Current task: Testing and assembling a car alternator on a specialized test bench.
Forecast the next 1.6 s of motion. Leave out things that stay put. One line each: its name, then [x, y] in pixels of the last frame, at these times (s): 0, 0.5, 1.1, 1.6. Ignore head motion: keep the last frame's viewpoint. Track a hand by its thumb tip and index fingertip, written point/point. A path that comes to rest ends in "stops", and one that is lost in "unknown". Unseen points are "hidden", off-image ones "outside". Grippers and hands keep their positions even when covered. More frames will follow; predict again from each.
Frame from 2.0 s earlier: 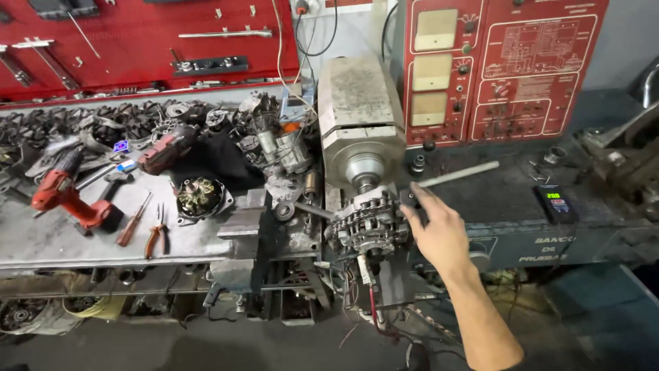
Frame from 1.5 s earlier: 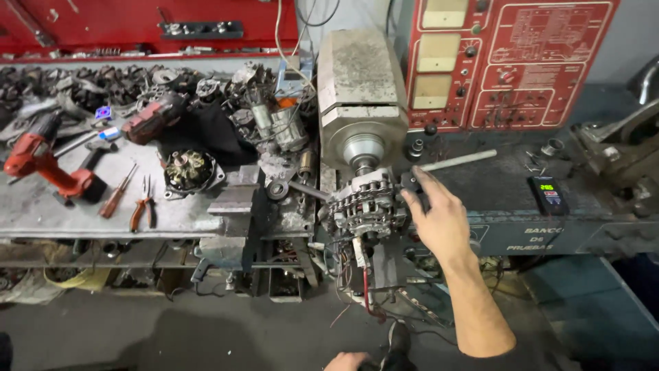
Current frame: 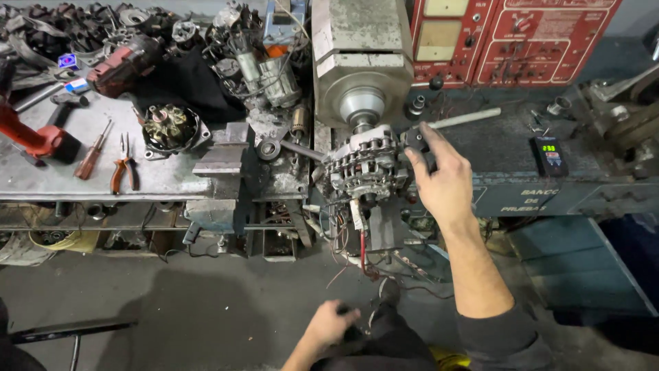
left hand: [354, 314]/[350, 313] [350, 257]/[351, 259] [343, 251]/[340, 252] [335, 259]/[332, 254]
right hand: [410, 155]/[424, 127] [407, 155]/[420, 129] [420, 154]/[428, 127] [406, 208]/[413, 202]

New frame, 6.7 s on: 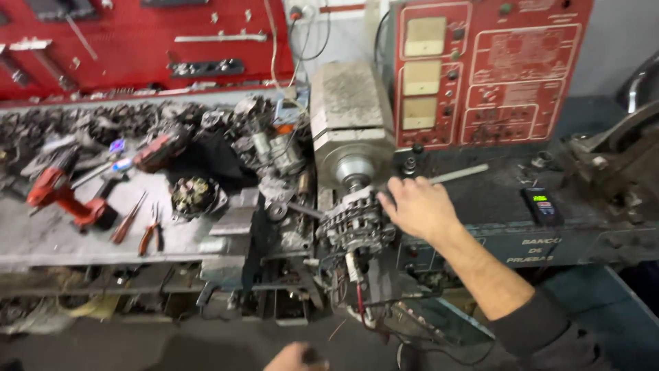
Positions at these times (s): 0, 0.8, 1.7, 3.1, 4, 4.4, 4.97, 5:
left hand: [322, 362]/[315, 361] [353, 337]/[350, 342] [341, 331]/[346, 326] [365, 352]/[369, 347] [367, 345]/[369, 346] [367, 345]/[365, 350] stops

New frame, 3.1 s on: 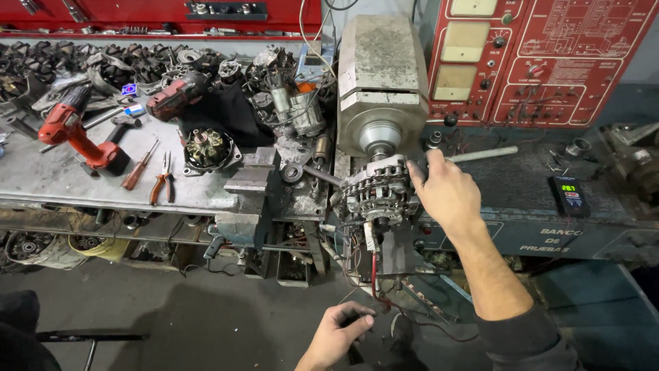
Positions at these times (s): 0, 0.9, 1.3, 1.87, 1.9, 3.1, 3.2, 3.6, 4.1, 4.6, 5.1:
left hand: [370, 322]/[374, 318] [372, 315]/[374, 317] [372, 315]/[370, 320] [368, 315]/[371, 322] [369, 315]/[371, 322] [367, 318]/[365, 326] [366, 317]/[365, 325] [368, 317]/[365, 326] [367, 316]/[363, 327] [364, 319]/[343, 333] [362, 317]/[339, 333]

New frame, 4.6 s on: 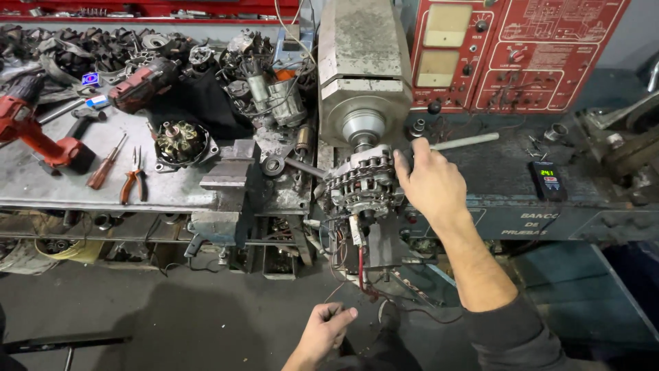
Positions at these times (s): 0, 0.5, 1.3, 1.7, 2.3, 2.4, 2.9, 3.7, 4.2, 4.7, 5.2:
white clamp with red cable: [356, 230] [356, 230] [356, 230] [356, 230] [356, 230] [356, 230] [359, 225] [389, 267] [412, 278] [414, 266] [413, 290]
left hand: [352, 310]/[331, 326] [350, 309]/[328, 327] [352, 309]/[329, 328] [359, 310]/[338, 323] [319, 229]/[315, 234] [325, 226]/[323, 230] [325, 220]/[323, 219] [325, 225]/[330, 226] [335, 224]/[317, 214] [346, 222]/[344, 220] [324, 227]/[312, 210]
right hand: [401, 156]/[420, 151] [400, 154]/[417, 155] [401, 153]/[419, 156] [401, 153]/[419, 157] [403, 160]/[421, 153] [407, 171]/[440, 142] [356, 236]/[368, 253] [396, 281]/[394, 291] [420, 293]/[419, 282] [421, 286]/[424, 273] [420, 304]/[406, 296]

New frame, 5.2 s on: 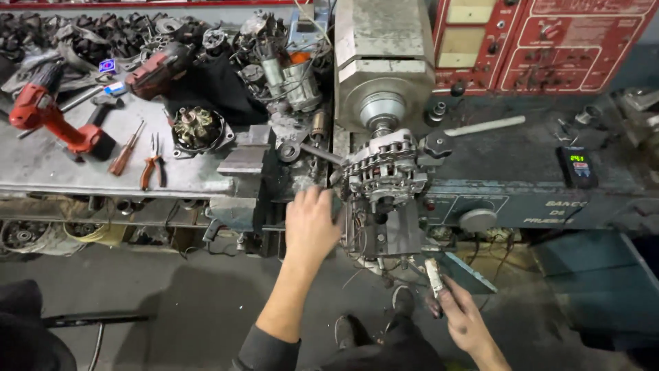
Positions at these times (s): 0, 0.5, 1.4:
left hand: [343, 212]/[330, 195] [357, 226]/[346, 210] [357, 215]/[343, 220]
right hand: [440, 290]/[425, 282] [435, 286]/[421, 281] [424, 295]/[413, 275]

